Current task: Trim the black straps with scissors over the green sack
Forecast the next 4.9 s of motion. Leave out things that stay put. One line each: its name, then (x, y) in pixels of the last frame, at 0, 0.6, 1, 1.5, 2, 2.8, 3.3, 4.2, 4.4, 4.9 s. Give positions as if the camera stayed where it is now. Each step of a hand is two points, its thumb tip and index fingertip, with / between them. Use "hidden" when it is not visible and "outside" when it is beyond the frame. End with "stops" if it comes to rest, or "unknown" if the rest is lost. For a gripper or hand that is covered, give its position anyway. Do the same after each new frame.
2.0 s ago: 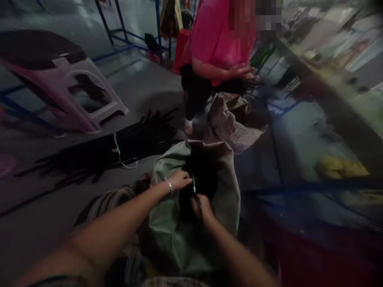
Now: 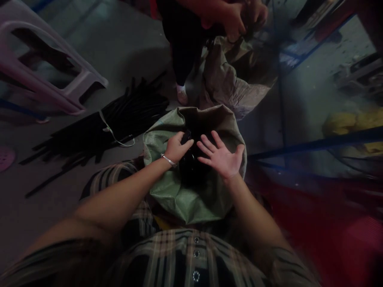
black-handled scissors: (191, 155) (192, 158) (192, 158) (193, 158) (193, 160) (197, 158) (198, 156) (197, 156) (197, 157) (198, 160)
short black strap: (187, 137) (187, 139) (188, 139) (187, 139) (186, 137) (190, 141) (190, 141) (190, 139) (190, 142) (193, 145)
left hand: (192, 141)/(189, 140) (194, 143)/(189, 143) (193, 143)/(189, 143) (194, 143)/(189, 144) (193, 141)/(188, 143) (193, 146)/(192, 147) (192, 145)/(190, 147) (190, 142)/(188, 143) (191, 145)/(190, 145) (192, 148)/(192, 150)
right hand: (231, 141)/(214, 131) (231, 140)/(215, 137) (232, 141)/(219, 146) (231, 142)/(218, 144) (195, 162)/(194, 159) (191, 165)/(191, 161) (193, 165)/(197, 167) (194, 160)/(192, 163) (193, 161)/(192, 163) (192, 164)/(195, 170)

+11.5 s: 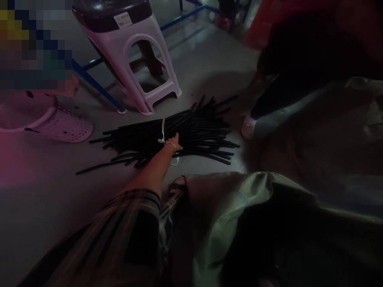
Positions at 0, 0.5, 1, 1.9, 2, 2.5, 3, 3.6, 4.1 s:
long black strap: hidden (201, 148) (240, 75) outside outside (292, 267) (289, 270) (284, 270) (278, 261)
left hand: (182, 150)/(177, 134) (202, 148)/(201, 145) (210, 150)/(206, 142) outside outside outside/(284, 266) (297, 283)/(283, 269) (289, 282)/(281, 268) (280, 272)/(273, 260)

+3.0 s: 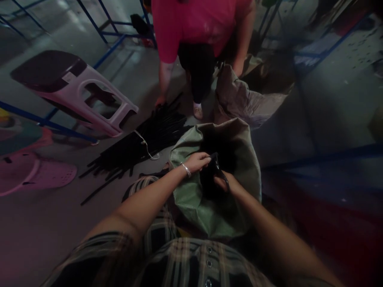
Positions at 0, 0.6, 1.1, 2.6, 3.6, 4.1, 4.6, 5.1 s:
left hand: (211, 159)/(211, 160) (211, 161)/(212, 161) (209, 162)/(210, 162) (209, 166)/(209, 166) (206, 161)/(207, 161) (208, 163)/(208, 163) (206, 163)/(206, 163) (206, 161)/(205, 161)

